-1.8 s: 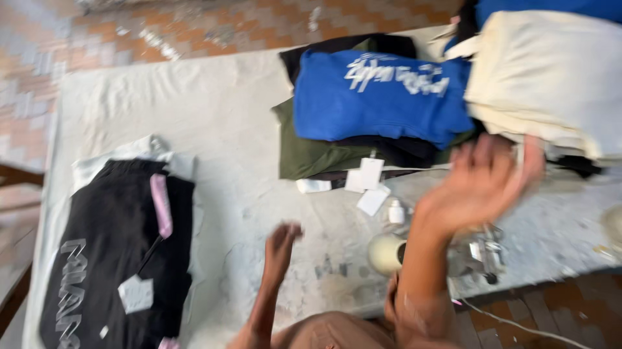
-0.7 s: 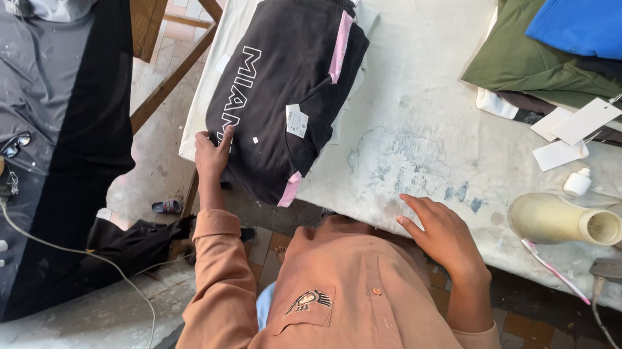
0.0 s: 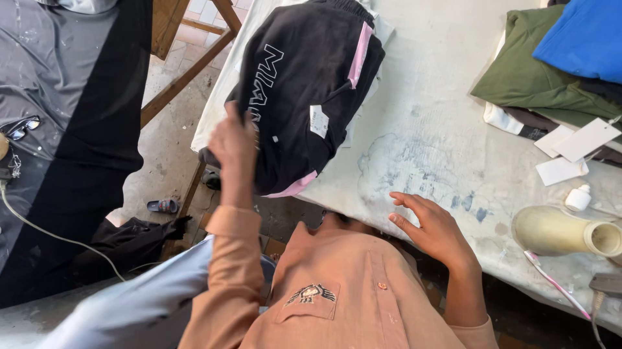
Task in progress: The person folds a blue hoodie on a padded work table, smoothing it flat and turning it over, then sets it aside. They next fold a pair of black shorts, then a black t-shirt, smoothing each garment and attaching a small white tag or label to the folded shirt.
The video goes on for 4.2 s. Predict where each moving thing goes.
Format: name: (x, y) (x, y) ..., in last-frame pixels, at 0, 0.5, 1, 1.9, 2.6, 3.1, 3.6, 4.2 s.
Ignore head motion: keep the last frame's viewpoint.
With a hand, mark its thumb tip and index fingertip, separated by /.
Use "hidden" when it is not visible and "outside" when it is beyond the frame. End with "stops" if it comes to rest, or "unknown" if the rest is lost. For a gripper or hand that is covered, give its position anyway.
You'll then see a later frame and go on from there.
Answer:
black hoodie with pink stripes: (296, 97) (380, 145) (379, 162) (404, 162) (498, 173) (476, 127) (455, 141) (446, 143)
left hand: (254, 114)/(238, 110) (317, 214)/(320, 203) unknown
right hand: (391, 215)/(392, 194) (398, 199)/(409, 177) (420, 221)/(425, 207) (435, 209)/(460, 190) outside (480, 248)/(476, 248) (474, 262)/(463, 267) (520, 233)/(531, 230)

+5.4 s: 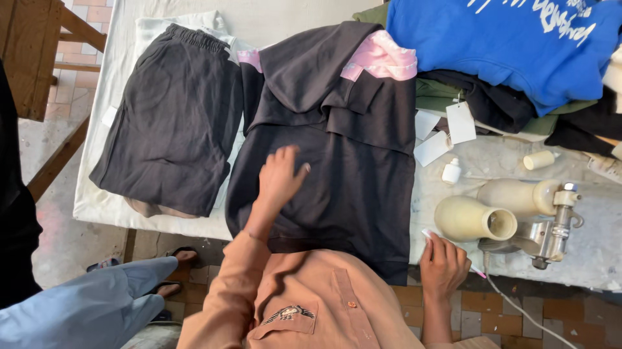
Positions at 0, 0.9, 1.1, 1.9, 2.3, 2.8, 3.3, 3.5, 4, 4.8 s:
black hoodie with pink stripes: (330, 155) (319, 142) (321, 153) (348, 146) (325, 152) (330, 161) (334, 170) (331, 163) (326, 164) (329, 169)
left hand: (307, 170)/(295, 149) (263, 100)/(255, 83) (293, 123)/(275, 106) outside (253, 207)/(230, 197) (230, 230)/(225, 235) (230, 246)/(224, 250) (240, 186)/(250, 166) (35, 30)/(35, 17) (281, 166)/(285, 133)
right hand: (429, 241)/(435, 235) (341, 143)/(346, 121) (417, 96)/(418, 92) (543, 123)/(534, 92) (407, 189)/(410, 175) (395, 256)/(409, 252) (387, 287)/(400, 281) (389, 260)/(393, 257) (401, 221)/(403, 215) (427, 158)/(442, 145)

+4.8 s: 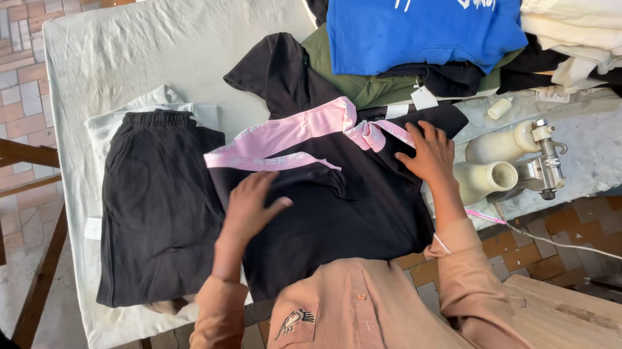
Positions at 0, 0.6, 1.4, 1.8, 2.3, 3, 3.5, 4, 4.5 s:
black hoodie with pink stripes: (326, 189) (329, 186) (310, 190) (319, 189) (321, 186) (325, 187) (333, 184) (328, 183) (323, 183)
left hand: (284, 205)/(273, 173) (317, 170)/(323, 156) (367, 187)/(375, 168) (323, 214)/(326, 205) (286, 167)/(292, 157) (267, 173)/(254, 160) (266, 180)/(271, 164) (309, 150)/(295, 137) (365, 186)/(368, 176)
right hand: (406, 144)/(414, 128) (460, 110)/(462, 103) (320, 144)/(318, 118) (361, 153)/(369, 131) (354, 176)/(364, 146) (527, 145)/(517, 125) outside outside/(599, 104) (611, 114)/(598, 85)

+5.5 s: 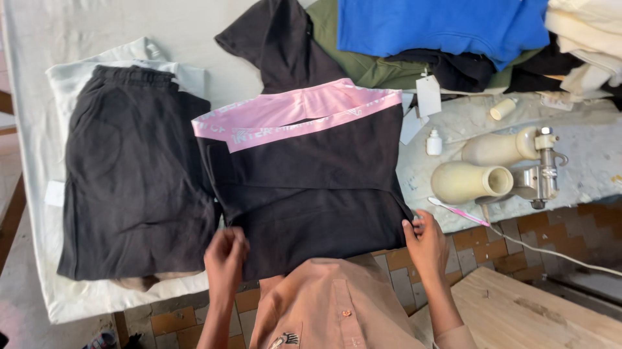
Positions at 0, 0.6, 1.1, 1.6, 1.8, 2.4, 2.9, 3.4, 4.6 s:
black hoodie with pink stripes: (306, 174) (310, 178) (306, 196) (306, 173) (306, 173) (306, 173) (329, 167) (309, 181) (304, 182)
left hand: (240, 237)/(242, 241) (256, 286)/(255, 280) (230, 297)/(228, 301) (275, 310)/(261, 299) (266, 318)/(253, 306) (256, 266)/(251, 256) (288, 4)/(260, 2) (291, 196)/(288, 183) (361, 215)/(361, 187)
right hand: (403, 222)/(415, 210) (398, 252)/(396, 242) (411, 249)/(418, 236) (442, 210)/(443, 211) (461, 232)/(462, 229) (437, 239)/(436, 237) (400, 232)/(400, 223) (390, 222)/(385, 213) (388, 171)/(373, 162)

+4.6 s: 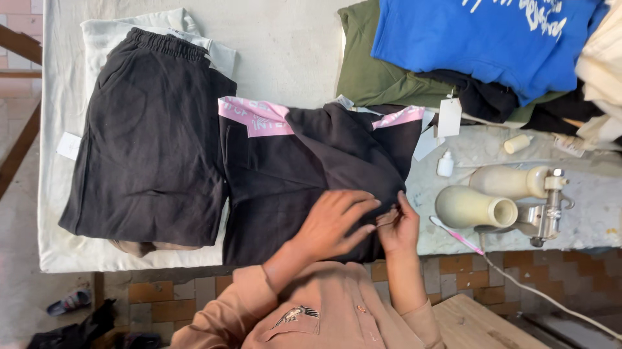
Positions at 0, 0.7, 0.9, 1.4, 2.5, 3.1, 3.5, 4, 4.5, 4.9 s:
black hoodie with pink stripes: (316, 184) (319, 176) (318, 178) (312, 175) (329, 135) (322, 177) (323, 178) (331, 207) (330, 195) (330, 195)
left hand: (370, 227)/(375, 200) (273, 179)/(273, 167) (269, 242)/(272, 241) (259, 272)/(249, 273) (258, 171)/(236, 173) (232, 239)/(250, 216) (225, 221)/(240, 205) (224, 149)/(200, 129) (287, 222)/(270, 192) (276, 218)/(263, 197)
right hand: (400, 189)/(386, 176) (340, 163)/(348, 160) (370, 213)/(376, 208) (367, 267)/(373, 246) (386, 166)/(398, 164) (390, 246)/(399, 219) (407, 228)/(404, 221) (469, 162)/(476, 154) (378, 216)/(389, 194) (394, 230)/(405, 213)

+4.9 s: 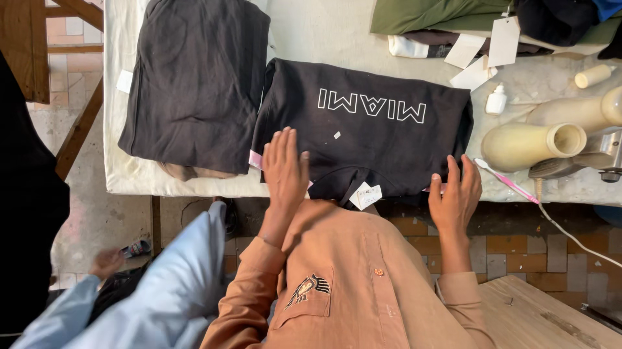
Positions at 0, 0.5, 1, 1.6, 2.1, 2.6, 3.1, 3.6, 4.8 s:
black hoodie with pink stripes: (364, 131) (361, 134) (369, 138) (384, 93) (362, 146) (356, 140) stops
small white dropper bottle: (497, 100) (497, 100) (497, 100) (497, 100) (497, 100) (497, 100) (505, 96) (448, 132) (412, 147)
left hand: (308, 155)/(296, 133) (286, 107)/(262, 81) (317, 89)/(319, 46) (318, 48)/(340, 38) (285, 158)/(301, 154) (400, 125)/(402, 101) (369, 126)/(362, 101) (382, 142)/(374, 112) (391, 158)/(385, 120)
right hand: (434, 174)/(447, 156) (423, 166)/(450, 150) (441, 133)/(445, 129) (471, 78)/(485, 56) (444, 181)/(442, 174) (402, 135)/(417, 110) (496, 100)/(520, 85) (442, 127)/(462, 116) (406, 143)/(412, 127)

